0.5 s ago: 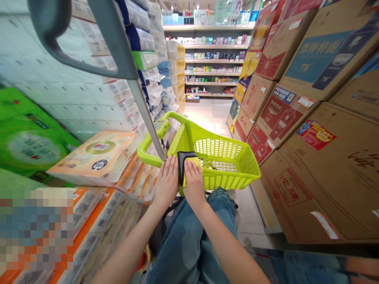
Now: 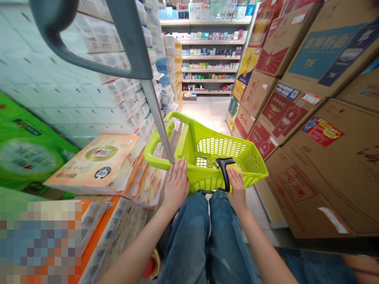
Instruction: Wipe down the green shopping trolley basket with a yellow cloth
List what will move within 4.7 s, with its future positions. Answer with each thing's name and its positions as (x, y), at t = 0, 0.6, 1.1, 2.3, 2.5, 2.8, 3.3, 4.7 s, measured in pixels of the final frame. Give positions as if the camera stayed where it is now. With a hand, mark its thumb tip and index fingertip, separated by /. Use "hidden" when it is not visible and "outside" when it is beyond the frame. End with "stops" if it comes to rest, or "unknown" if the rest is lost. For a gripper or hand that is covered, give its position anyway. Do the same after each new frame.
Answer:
yellow cloth with dark edge: (229, 171) (223, 172) (216, 173) (200, 171) (228, 172) (198, 169) (230, 172) (228, 173)
right hand: (230, 189)/(227, 170) (220, 186)/(218, 167) (219, 188)/(213, 168) (203, 189)/(196, 166) (227, 189)/(223, 168) (199, 186)/(196, 164) (230, 188)/(226, 168) (225, 188)/(222, 169)

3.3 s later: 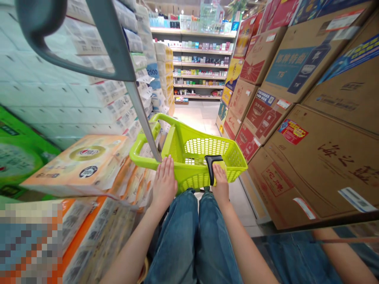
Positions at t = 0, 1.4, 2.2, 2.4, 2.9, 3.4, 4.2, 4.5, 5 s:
yellow cloth with dark edge: (216, 168) (213, 169) (206, 168) (182, 167) (201, 167) (213, 168) (214, 168) (182, 166) (209, 166)
right hand: (215, 183)/(212, 164) (211, 183)/(208, 165) (203, 184)/(200, 164) (183, 184)/(177, 163) (199, 182)/(196, 162) (212, 182)/(208, 164) (211, 183)/(207, 164) (185, 182)/(179, 162) (207, 180)/(203, 162)

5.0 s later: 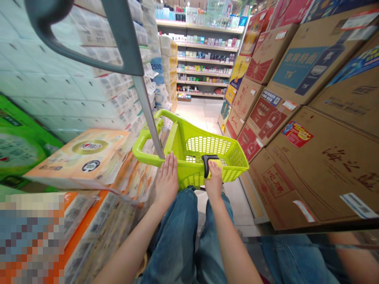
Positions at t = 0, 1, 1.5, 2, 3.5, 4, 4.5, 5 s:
yellow cloth with dark edge: (211, 166) (186, 164) (203, 165) (219, 168) (216, 168) (199, 166) (190, 165) (217, 168)
right hand: (209, 179)/(206, 161) (189, 180)/(182, 160) (201, 181)/(199, 160) (217, 182)/(213, 163) (213, 181)/(211, 162) (200, 182)/(195, 161) (189, 180)/(186, 159) (215, 182)/(212, 163)

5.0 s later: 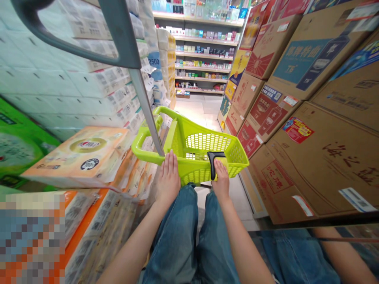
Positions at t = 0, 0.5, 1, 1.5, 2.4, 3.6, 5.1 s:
yellow cloth with dark edge: (217, 165) (189, 162) (194, 162) (219, 164) (194, 162) (219, 165) (219, 165)
right hand: (216, 178)/(213, 160) (191, 178)/(185, 157) (193, 177)/(189, 156) (214, 177)/(213, 159) (192, 178)/(189, 157) (217, 180)/(214, 161) (216, 180)/(214, 161)

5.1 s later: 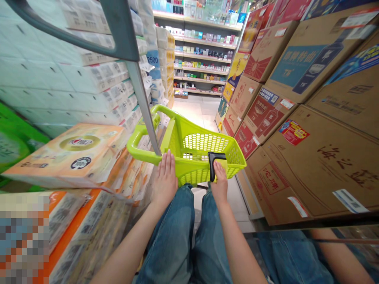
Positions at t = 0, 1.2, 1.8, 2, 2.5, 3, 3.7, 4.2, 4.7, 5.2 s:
green shopping trolley: (190, 149) (191, 149) (192, 149) (191, 150) (192, 153) (196, 161) (197, 161) (195, 159) (194, 156) (196, 156)
yellow cloth with dark edge: (217, 166) (194, 163) (182, 162) (204, 164) (182, 162) (204, 164) (217, 168) (200, 166) (188, 162) (206, 166)
right hand: (214, 181)/(212, 161) (196, 179)/(190, 158) (183, 178)/(177, 156) (205, 179)/(201, 159) (181, 180)/(176, 158) (199, 176)/(196, 158) (213, 179)/(210, 161) (203, 180)/(197, 161) (189, 176)/(184, 156) (200, 178)/(197, 158)

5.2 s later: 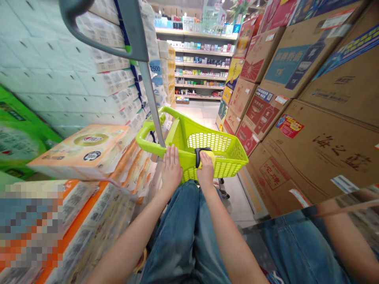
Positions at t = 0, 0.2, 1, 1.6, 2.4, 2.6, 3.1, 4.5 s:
green shopping trolley: (194, 148) (194, 148) (193, 148) (193, 148) (184, 152) stops
yellow cloth with dark edge: (205, 158) (185, 154) (208, 156) (244, 161) (215, 163) (209, 163) (222, 163) (237, 164)
left hand: (178, 166)/(176, 147) (177, 164)/(176, 148) (199, 163)/(201, 147) (195, 165)/(204, 155) (197, 172)/(200, 158) (197, 172)/(200, 157) (198, 173)/(201, 157) (197, 176)/(201, 156)
right hand: (199, 169)/(196, 151) (184, 167)/(178, 148) (205, 171)/(200, 153) (244, 170)/(240, 159) (212, 176)/(210, 160) (209, 177)/(205, 160) (217, 175)/(215, 159) (232, 174)/(229, 159)

